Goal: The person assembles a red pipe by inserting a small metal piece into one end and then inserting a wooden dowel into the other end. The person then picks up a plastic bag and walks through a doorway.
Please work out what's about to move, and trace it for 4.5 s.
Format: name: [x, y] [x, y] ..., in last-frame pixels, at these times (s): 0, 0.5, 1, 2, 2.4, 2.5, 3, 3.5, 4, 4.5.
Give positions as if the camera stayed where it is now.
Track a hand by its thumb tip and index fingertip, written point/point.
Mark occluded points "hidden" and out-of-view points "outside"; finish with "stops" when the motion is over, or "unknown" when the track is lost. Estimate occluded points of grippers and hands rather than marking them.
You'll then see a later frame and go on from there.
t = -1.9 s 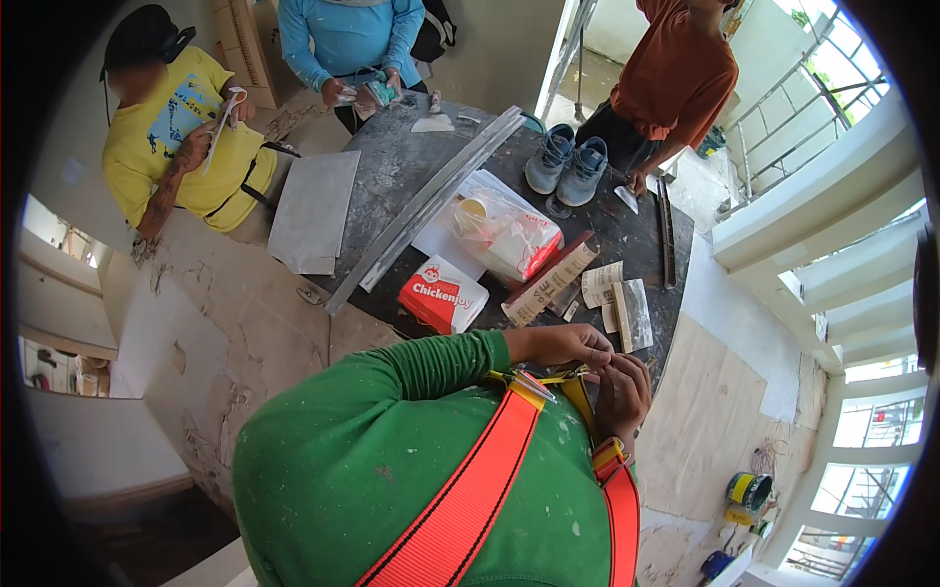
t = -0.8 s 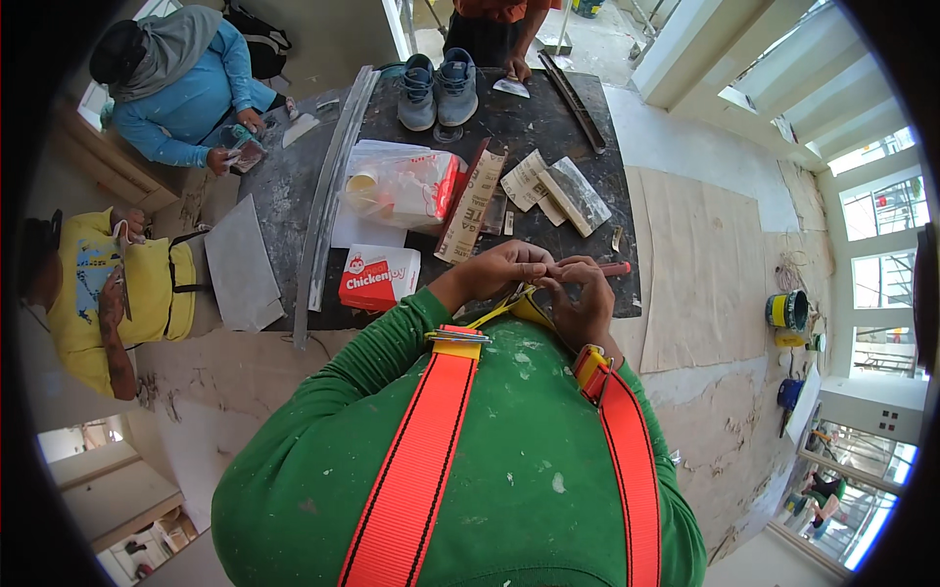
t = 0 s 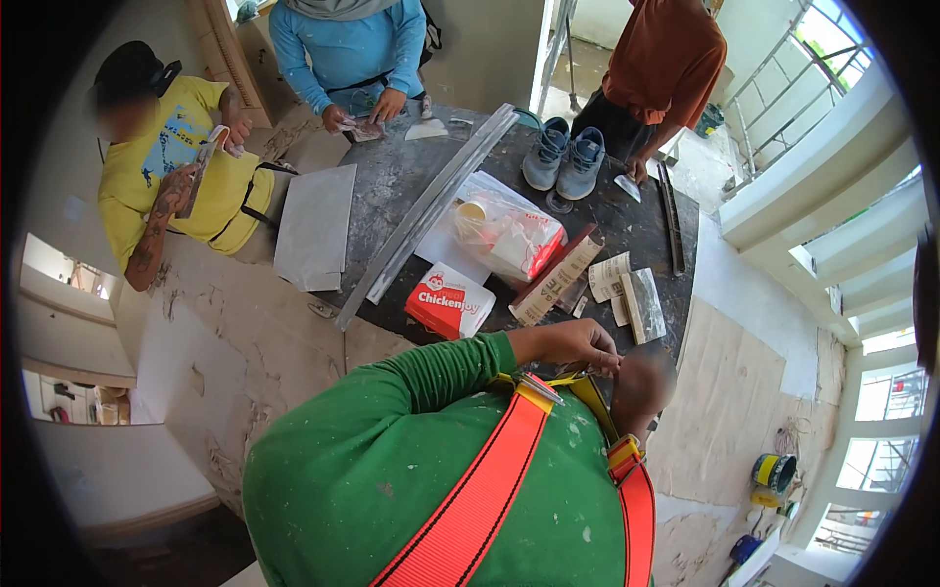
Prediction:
small dark rolled piece: [615, 366] [613, 365] [611, 363] [683, 391] [658, 387] [653, 382] [601, 334] [591, 355] [609, 403] [602, 404]
wide metal scraper with wooden grip: [643, 305] [643, 305] [643, 305] [643, 305] [643, 305] [643, 305] [642, 304] [665, 304] [673, 473] [639, 496]
left hand: [616, 368]/[608, 376] [619, 362]/[612, 373] [608, 362]/[611, 363] [684, 398]/[680, 388] [656, 383]/[654, 382] [652, 378]/[650, 376] [597, 335]/[599, 336] [590, 353]/[589, 355] [607, 402]/[607, 401] [601, 400]/[603, 399]
right hand: [617, 365]/[631, 366] [609, 370]/[627, 360] [610, 374]/[619, 366] [682, 394]/[688, 391] [664, 390]/[662, 380] [659, 387]/[657, 378] [633, 347]/[647, 339] [662, 342]/[673, 336] [655, 503]/[650, 503] [628, 523]/[623, 522]

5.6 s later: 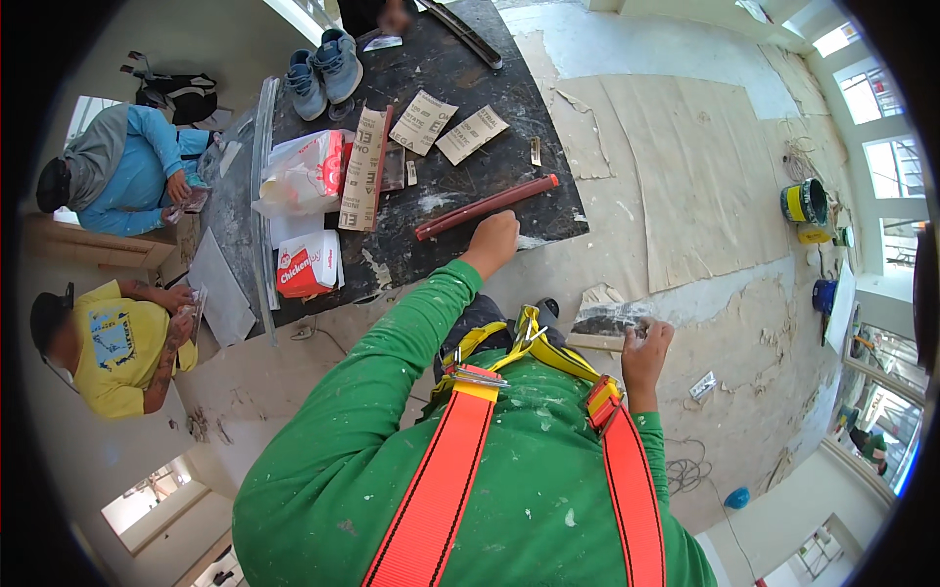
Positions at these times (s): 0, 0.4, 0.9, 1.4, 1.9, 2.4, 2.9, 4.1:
small dark rolled piece: [512, 236] [511, 235] hidden hidden hidden hidden hidden [445, 223]
wide metal scraper with wooden grip: [609, 326] [595, 289] [538, 226] [535, 228] [532, 227] [543, 217] [538, 228] [486, 111]
left hand: [514, 234]/[510, 235] [513, 238]/[507, 236] [513, 238]/[508, 232] [511, 230]/[509, 228] [511, 231]/[510, 230] [511, 231]/[510, 231] [510, 233]/[510, 234] [444, 238]/[440, 219]
right hand: [631, 326]/[641, 325] [613, 318]/[612, 302] [551, 257]/[568, 242] [549, 257]/[566, 241] [544, 258]/[561, 245] [549, 260]/[566, 249] [551, 263]/[566, 251] [452, 225]/[455, 224]

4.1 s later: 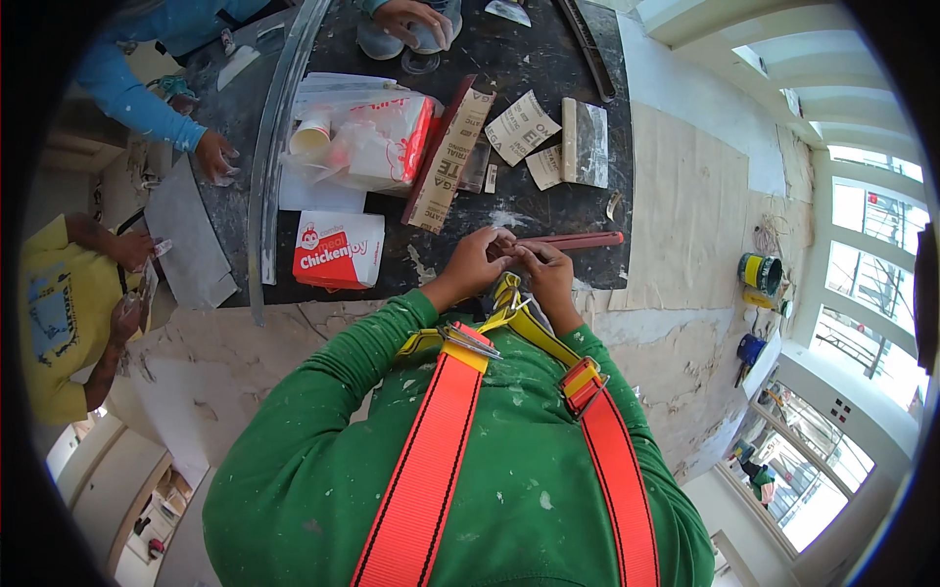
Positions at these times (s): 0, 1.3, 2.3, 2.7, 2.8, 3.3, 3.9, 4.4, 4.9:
small dark rolled piece: [513, 247] [659, 265] [661, 309] [654, 304] [652, 305] [637, 356] [638, 352] [632, 357] [643, 358]
red sandpaper-wrapped pipe: [555, 242] [669, 282] [557, 308] [576, 310] [574, 315] [562, 370] [560, 364] [548, 345] [545, 355]
left hand: [509, 262]/[509, 241] [604, 238]/[611, 88] [526, 252]/[542, 221] [590, 275]/[583, 292] [587, 280]/[576, 298] [619, 399]/[610, 387] [656, 398]/[635, 379] [667, 384]/[646, 379] [673, 380]/[652, 383]
right hand: [520, 252]/[519, 248] [661, 260]/[658, 249] [659, 318]/[671, 311] [654, 305]/[665, 304] [652, 307]/[663, 308] [636, 355]/[657, 356] [633, 351]/[659, 354] [633, 352]/[652, 360] [640, 352]/[678, 363]

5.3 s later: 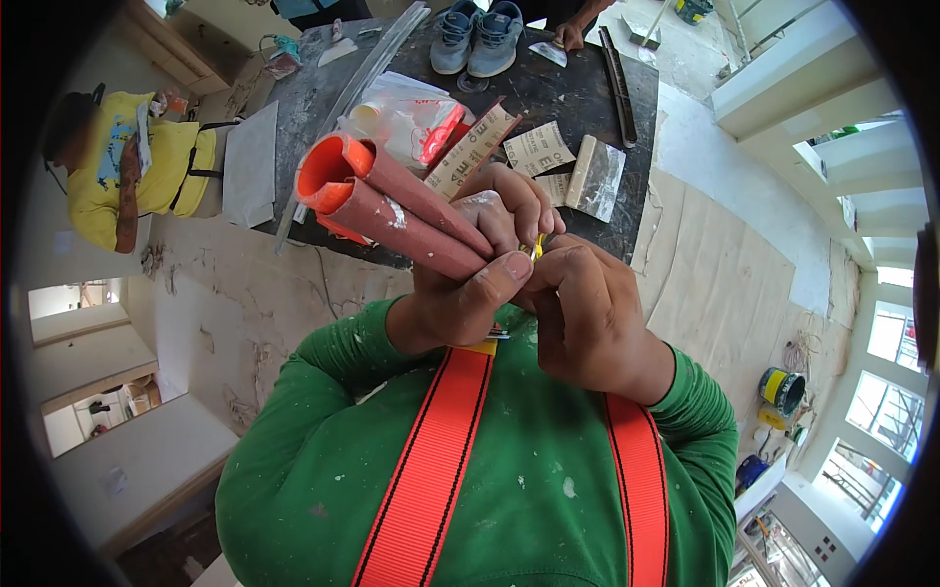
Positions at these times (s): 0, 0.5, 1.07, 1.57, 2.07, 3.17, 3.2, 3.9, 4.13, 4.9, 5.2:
red sandpaper-wrapped pipe: [426, 229] [424, 234] [446, 257] [460, 242] [466, 300] [502, 126] [501, 134] [495, 175] [489, 179] [478, 176] [478, 174]
left hand: [525, 267]/[503, 266] [535, 273]/[511, 270] [546, 300]/[522, 295] [546, 295]/[523, 295] [541, 331]/[522, 317] [510, 136]/[528, 129] [515, 147]/[528, 140] [460, 150]/[475, 145] [463, 159]/[478, 151] [478, 165]/[485, 159] [474, 161]/[481, 154]
right hand: [544, 294]/[535, 283] [541, 295]/[547, 267] [556, 328]/[546, 306] [543, 316]/[542, 298] [545, 327]/[550, 294] [535, 238]/[546, 218] [543, 232]/[554, 213] [575, 251]/[565, 221] [568, 261]/[558, 232] [563, 260]/[549, 242] [566, 259]/[551, 238]

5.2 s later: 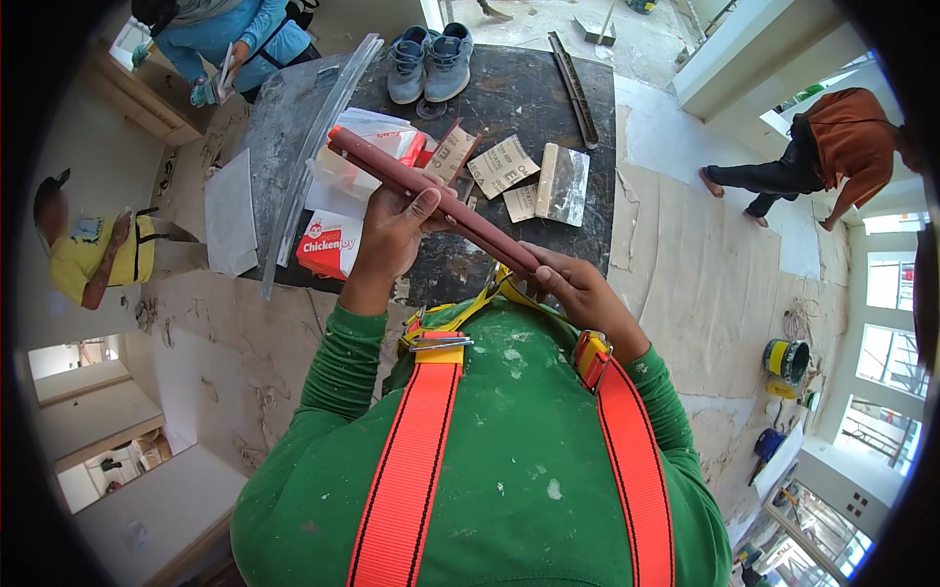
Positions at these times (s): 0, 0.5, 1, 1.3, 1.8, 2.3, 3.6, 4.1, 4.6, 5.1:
red sandpaper-wrapped pipe: [438, 201] [443, 199] [444, 204] [451, 187] [438, 209] [446, 215] [428, 210] [434, 202] [428, 236] [428, 236]
left hand: [431, 189]/[439, 181] [440, 190]/[446, 186] [439, 189]/[444, 183] [450, 177]/[460, 174] [386, 155]/[415, 157] [409, 143]/[405, 164] [457, 227]/[446, 224] [465, 235]/[455, 223] [502, 239]/[498, 225] [514, 227]/[515, 222]
right hand: [535, 270]/[518, 252] [537, 269]/[524, 254] [526, 271]/[522, 248] [522, 252]/[516, 235] [518, 265]/[511, 259] [520, 266]/[519, 253] [515, 268]/[523, 263] [480, 235]/[482, 225] [530, 232]/[528, 231] [524, 217]/[529, 212]

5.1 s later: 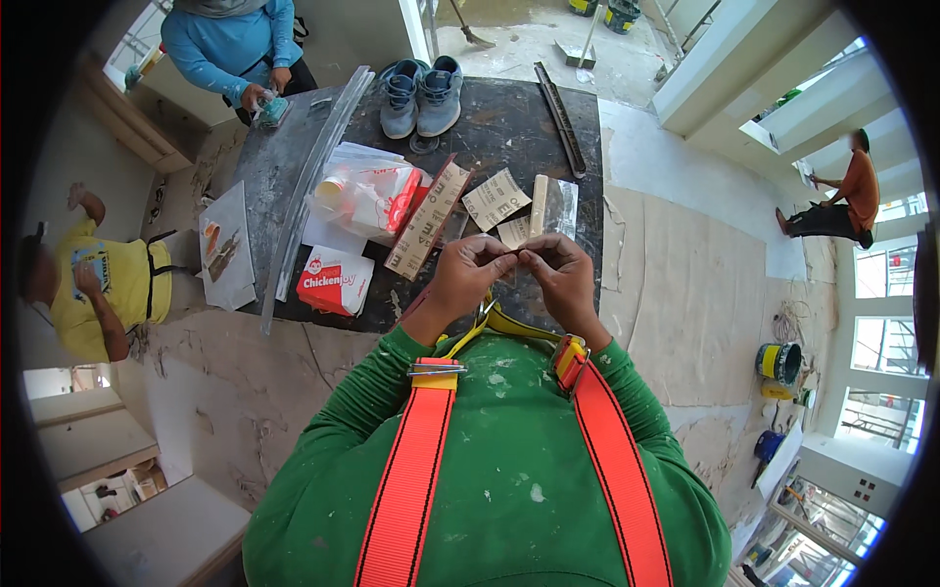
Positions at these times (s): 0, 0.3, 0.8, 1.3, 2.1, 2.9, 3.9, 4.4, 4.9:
right hand: [522, 253]/[527, 248] [532, 257]/[550, 254] [529, 266]/[542, 269] [526, 274]/[535, 262] [524, 261]/[534, 257] [523, 263]/[524, 252] [520, 273]/[522, 265] [517, 281]/[523, 267] [523, 272]/[522, 263]

